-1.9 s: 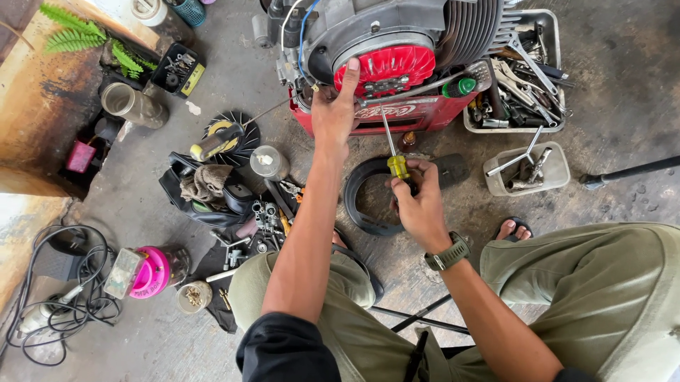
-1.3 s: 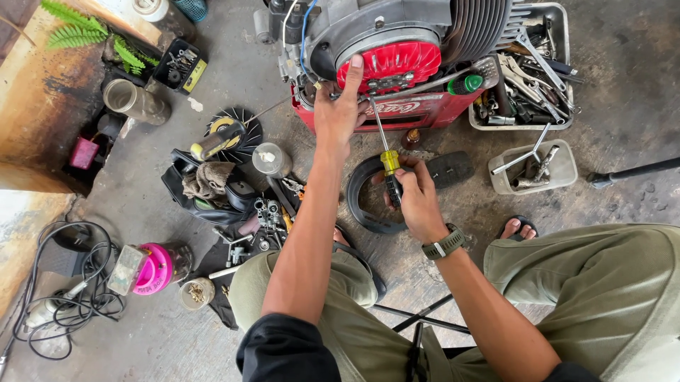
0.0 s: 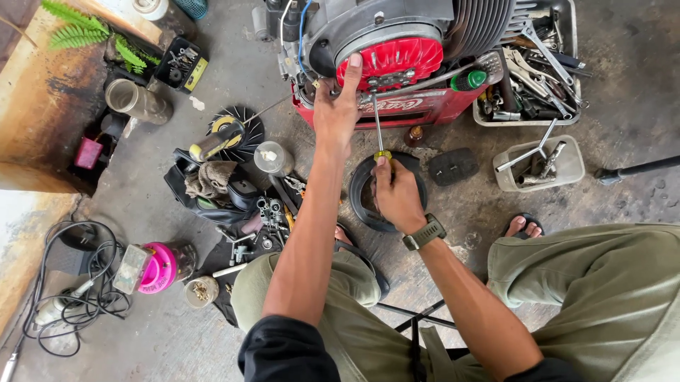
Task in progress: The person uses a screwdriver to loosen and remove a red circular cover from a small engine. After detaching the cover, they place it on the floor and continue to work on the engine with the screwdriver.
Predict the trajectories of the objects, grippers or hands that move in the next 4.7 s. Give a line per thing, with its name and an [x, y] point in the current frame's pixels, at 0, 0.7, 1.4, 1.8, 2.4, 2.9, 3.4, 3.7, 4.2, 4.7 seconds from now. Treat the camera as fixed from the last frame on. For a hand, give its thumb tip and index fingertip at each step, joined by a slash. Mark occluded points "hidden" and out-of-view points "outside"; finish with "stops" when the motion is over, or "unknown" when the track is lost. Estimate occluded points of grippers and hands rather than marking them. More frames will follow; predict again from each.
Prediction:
yellow and black flathead screwdriver: [382, 156] [381, 157] [388, 156] [416, 151] [415, 150] [418, 147] [414, 150] [416, 151] [411, 150] [411, 147]
left hand: [358, 62]/[320, 82] [358, 57]/[320, 84] [358, 56]/[324, 84] [359, 55]/[324, 82] [359, 57]/[325, 83] [362, 58]/[337, 78] [363, 58]/[349, 93] [364, 57]/[335, 82] [343, 59]/[323, 89] [421, 105]/[401, 111]
right hand: [380, 160]/[374, 177] [379, 163]/[379, 169] [383, 162]/[391, 165] [420, 155]/[403, 159] [423, 152]/[401, 157] [413, 155]/[419, 133] [404, 152]/[418, 148] [405, 155]/[416, 152] [397, 160]/[410, 153] [389, 160]/[403, 146]

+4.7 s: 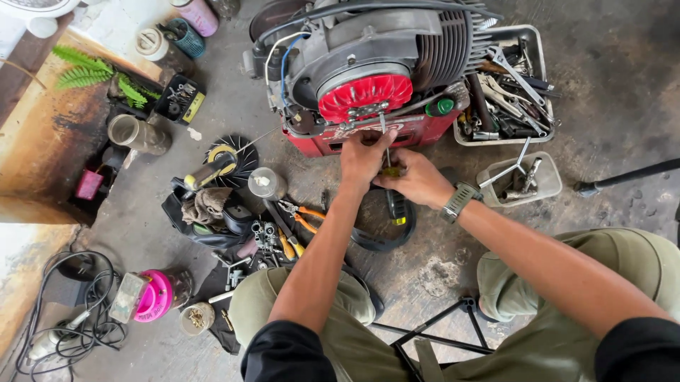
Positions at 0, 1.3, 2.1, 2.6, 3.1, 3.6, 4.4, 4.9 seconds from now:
left hand: [396, 132]/[381, 137] [394, 129]/[387, 134] [402, 144]/[391, 151] [398, 140]/[390, 146] [397, 136]/[391, 141] [394, 134]/[390, 141] [396, 135]/[389, 140] [393, 132]/[395, 138]
right hand: [370, 182]/[383, 170] [393, 184]/[387, 182] [397, 210]/[398, 193] [392, 209]/[388, 188] [389, 199]/[397, 194] [396, 189]/[395, 179] [390, 185]/[396, 172] [391, 181]/[391, 174]

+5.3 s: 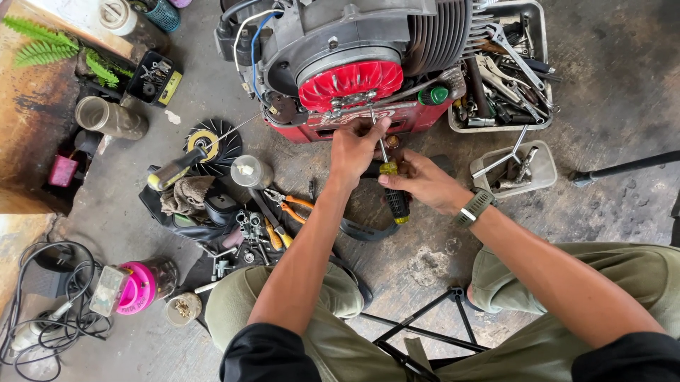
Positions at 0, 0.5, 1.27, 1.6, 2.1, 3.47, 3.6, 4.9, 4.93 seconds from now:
yellow and black flathead screwdriver: [387, 166] [385, 166] [381, 168] [380, 167] [379, 168] [411, 179] [422, 181] [540, 155] [540, 155]
small metal screw: [370, 104] [371, 106] [370, 100] [370, 100] [368, 100] [385, 121] [386, 125] [432, 174] [432, 174]
left hand: [384, 122]/[380, 127] [378, 110]/[375, 116] [371, 100]/[372, 107] [371, 99]/[373, 107] [369, 101]/[373, 109] [385, 123]/[389, 113] [389, 129]/[391, 116] [427, 173]/[426, 173] [427, 173]/[426, 173]
right hand: [378, 174]/[381, 165] [369, 173]/[375, 166] [374, 176]/[381, 163] [377, 174]/[381, 163] [381, 177]/[379, 162] [409, 185]/[402, 181] [418, 195]/[414, 186] [538, 169]/[542, 156] [537, 169]/[543, 158]

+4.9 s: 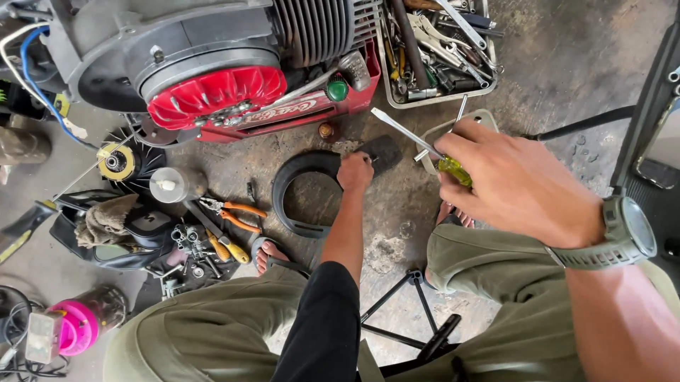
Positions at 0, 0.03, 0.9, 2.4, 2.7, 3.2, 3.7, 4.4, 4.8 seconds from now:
yellow and black flathead screwdriver: [445, 161] [445, 161] [344, 202] [251, 200] [246, 200] [249, 199] [247, 200] stops
left hand: [368, 159]/[368, 159] [367, 159]/[368, 158] [303, 172]/[306, 163] [232, 154]/[228, 142] [244, 157]/[232, 151] [239, 151]/[235, 149] [230, 144]/[229, 143] [232, 145]/[231, 144] [233, 149]/[232, 147]
right hand: [443, 179]/[448, 161] [442, 179]/[450, 163] [347, 229]/[350, 205] [240, 212]/[248, 192] [229, 214]/[241, 200] [231, 191]/[238, 185] [225, 191]/[229, 197] [234, 186]/[235, 189] [232, 190]/[235, 191]

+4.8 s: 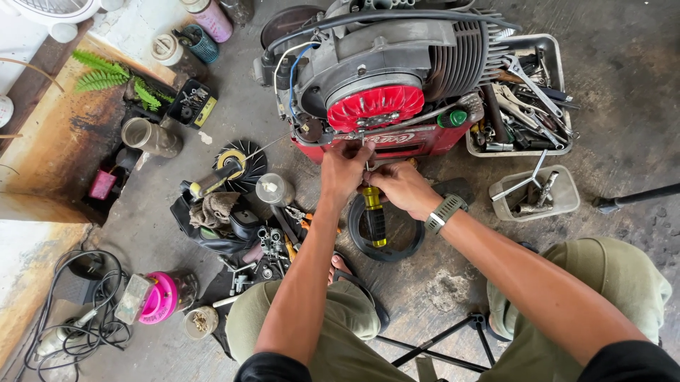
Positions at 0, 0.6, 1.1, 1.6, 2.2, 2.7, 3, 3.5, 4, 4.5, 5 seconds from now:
left hand: [378, 145]/[369, 147] [370, 147]/[362, 149] [372, 151]/[364, 150] [375, 139]/[363, 139] [373, 138]/[364, 138] [366, 136]/[364, 140] stops

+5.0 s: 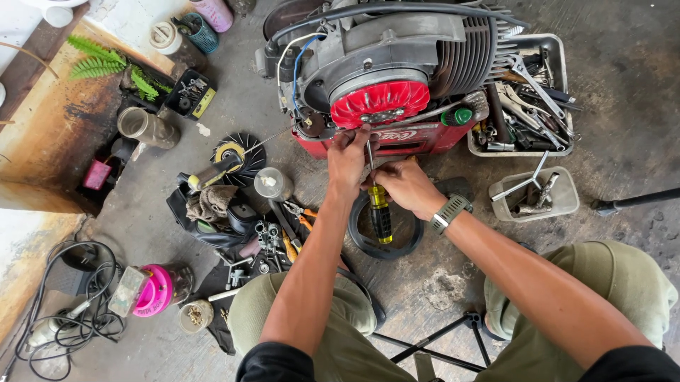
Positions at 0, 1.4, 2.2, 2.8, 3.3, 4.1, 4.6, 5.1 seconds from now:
yellow and black flathead screwdriver: [375, 187] [566, 179] [571, 167] [484, 188] [411, 184] [382, 182] [375, 185] [376, 184]
small metal screw: [367, 128] [441, 198] [441, 193] hidden hidden hidden hidden hidden
left hand: [369, 126]/[371, 134] [443, 200]/[438, 199] [438, 194]/[436, 187] [438, 166]/[441, 160] [410, 141]/[404, 140] [376, 139]/[373, 136] [373, 139]/[372, 135] [382, 138]/[371, 139]
right hand: [370, 174]/[368, 179] [560, 182]/[567, 191] [565, 164]/[575, 177] [479, 192]/[473, 185] [403, 169]/[399, 169] [383, 169]/[377, 170] [374, 172]/[368, 169] [365, 168]/[362, 175]

